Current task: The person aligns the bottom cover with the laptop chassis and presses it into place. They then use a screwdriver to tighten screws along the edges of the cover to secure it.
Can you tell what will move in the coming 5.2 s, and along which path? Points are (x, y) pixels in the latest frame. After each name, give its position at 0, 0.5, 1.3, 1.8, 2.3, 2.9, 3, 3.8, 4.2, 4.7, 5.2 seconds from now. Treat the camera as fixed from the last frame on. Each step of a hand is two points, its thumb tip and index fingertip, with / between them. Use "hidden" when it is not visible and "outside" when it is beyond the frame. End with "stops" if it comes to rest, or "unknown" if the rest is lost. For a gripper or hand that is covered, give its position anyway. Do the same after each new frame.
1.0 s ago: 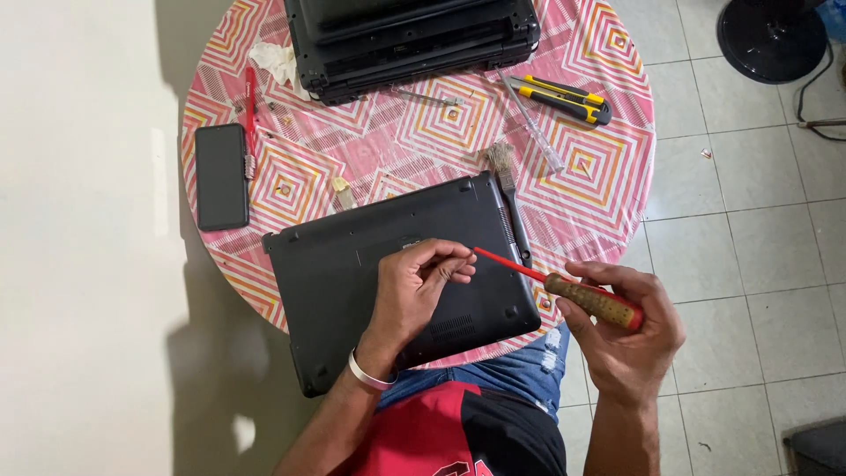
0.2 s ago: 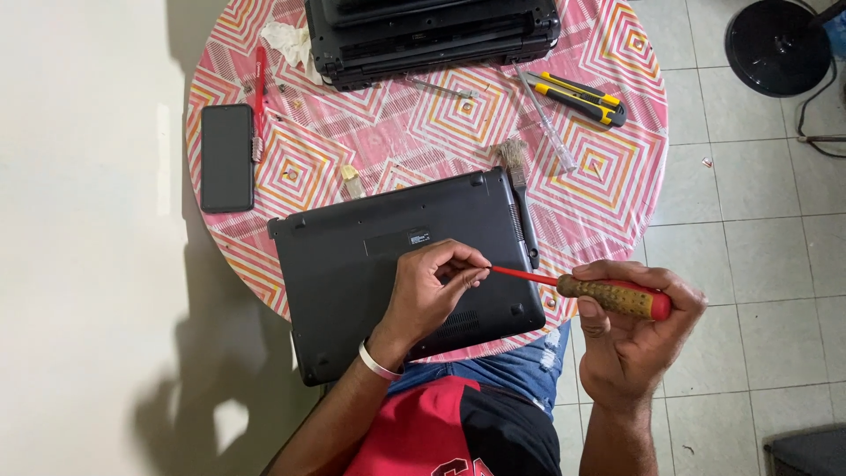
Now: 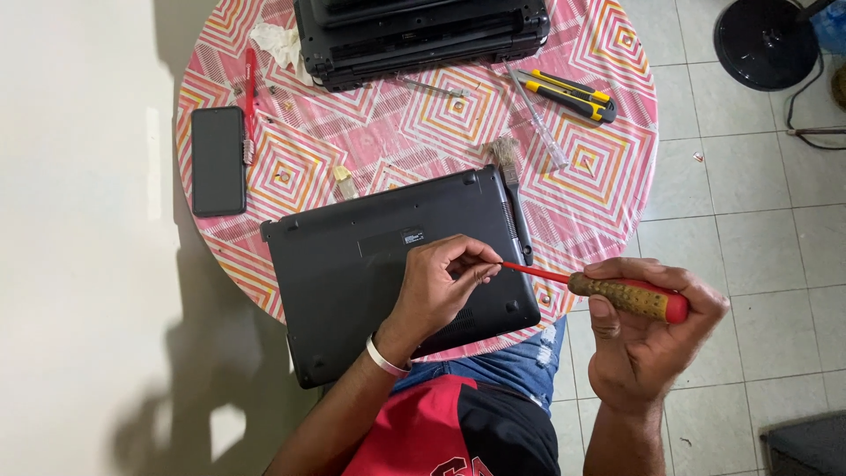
red screwdriver with yellow-brown grip: (604, 290) (613, 291) (636, 288) (626, 279) (608, 277) (597, 282) (595, 281) (612, 286) (614, 287) (632, 290) (626, 288)
left hand: (500, 267)/(498, 266) (512, 268)/(510, 267) (518, 266)/(523, 274) (508, 266)/(518, 266) (512, 270)/(521, 271) (508, 267)/(520, 271) (509, 268)/(520, 271) (512, 267)/(515, 270) (519, 266)/(519, 268) (521, 264)/(529, 262) (520, 266)/(521, 267)
right hand: (598, 296)/(656, 280) (603, 298)/(660, 282) (624, 290)/(673, 271) (613, 279)/(658, 261) (596, 272)/(633, 250) (584, 279)/(618, 258) (582, 281)/(615, 259) (602, 282)/(641, 263) (604, 281)/(646, 264) (624, 293)/(675, 281) (618, 290)/(669, 275)

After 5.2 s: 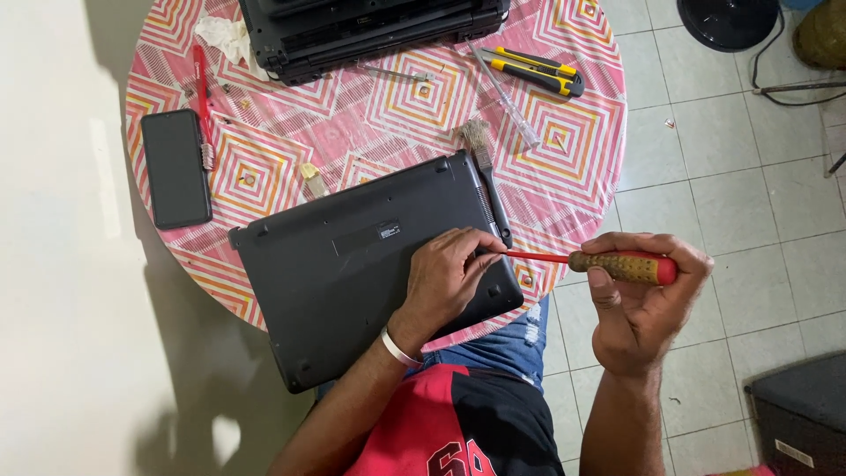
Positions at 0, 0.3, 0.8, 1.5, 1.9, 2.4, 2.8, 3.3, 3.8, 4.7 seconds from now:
red screwdriver with yellow-brown grip: (603, 264) (586, 261) (567, 259) (564, 258) (563, 259) (566, 255) (562, 255) (554, 251) (546, 249) (549, 247)
left hand: (498, 251)/(499, 251) (494, 249)/(497, 253) (493, 253)/(496, 255) (494, 257)/(496, 256) (491, 255)/(493, 257) (493, 254)/(496, 254) (490, 257)/(493, 257) (491, 252)/(495, 252) (495, 252)/(500, 253) (479, 257)/(498, 243)
right hand: (595, 268)/(644, 248) (575, 257)/(611, 237) (555, 259)/(583, 237) (550, 259)/(576, 238) (550, 258)/(575, 238) (553, 256)/(578, 234) (550, 257)/(575, 234) (542, 250)/(568, 226) (537, 249)/(549, 213) (522, 240)/(539, 224)

